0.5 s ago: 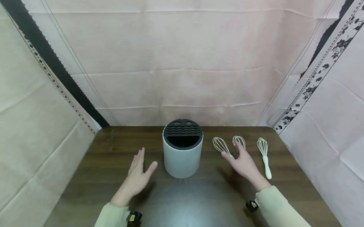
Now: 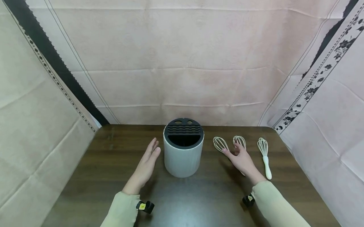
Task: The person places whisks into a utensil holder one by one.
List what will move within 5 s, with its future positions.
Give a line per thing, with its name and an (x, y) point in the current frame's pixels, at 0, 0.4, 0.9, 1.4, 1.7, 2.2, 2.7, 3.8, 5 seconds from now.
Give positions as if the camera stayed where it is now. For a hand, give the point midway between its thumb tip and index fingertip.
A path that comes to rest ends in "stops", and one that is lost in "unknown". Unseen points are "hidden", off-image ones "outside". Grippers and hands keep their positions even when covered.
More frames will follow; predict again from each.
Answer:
white balloon whisk: (225, 149) (225, 149) (227, 151) (224, 153) (224, 152) (231, 133) (236, 121) (225, 112) (200, 121)
left hand: (156, 143) (162, 135) (165, 134) stops
right hand: (229, 146) (226, 147) (224, 148) (223, 153) (222, 151) (228, 133) (234, 121) (224, 112) (199, 120)

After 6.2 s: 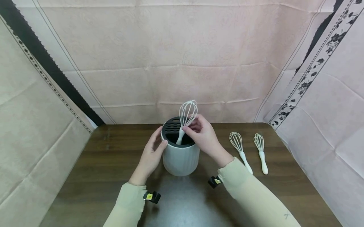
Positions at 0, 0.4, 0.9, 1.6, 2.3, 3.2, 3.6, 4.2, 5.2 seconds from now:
white balloon whisk: (185, 122) (184, 123) (182, 124) (170, 129) (173, 134) (184, 138) stops
right hand: (184, 124) (183, 124) (181, 126) (171, 132) (176, 131) (213, 125) (230, 132) (240, 140) (238, 149)

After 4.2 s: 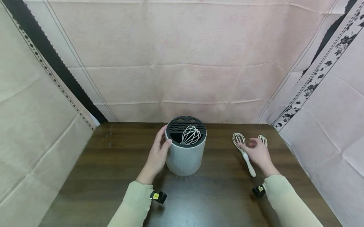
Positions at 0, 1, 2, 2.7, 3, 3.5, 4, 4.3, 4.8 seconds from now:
white balloon whisk: (243, 151) (243, 151) (241, 141) (238, 118) (240, 112) (230, 105) (202, 108) (196, 109) (190, 116)
right hand: (244, 141) (242, 150) (241, 139) (236, 119) (237, 112) (227, 106) (201, 109) (195, 111) (189, 117)

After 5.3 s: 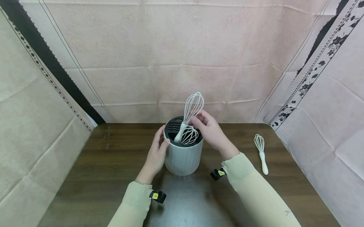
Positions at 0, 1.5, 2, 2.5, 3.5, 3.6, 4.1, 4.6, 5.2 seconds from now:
white balloon whisk: (188, 117) (176, 128) (176, 133) stops
right hand: (189, 115) (181, 114) (179, 120) (187, 118) (236, 133) (240, 135) (252, 138) (261, 144) (261, 149)

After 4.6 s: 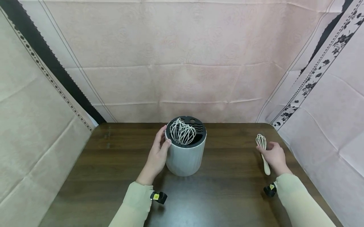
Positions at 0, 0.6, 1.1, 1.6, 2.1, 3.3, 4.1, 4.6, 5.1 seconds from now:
narrow white whisk: (263, 151) (263, 151) (260, 148) (244, 129) (237, 123) (223, 113) (202, 125) (200, 127) (199, 130)
right hand: (263, 144) (263, 149) (260, 147) (245, 129) (234, 123) (217, 115) (199, 127) stops

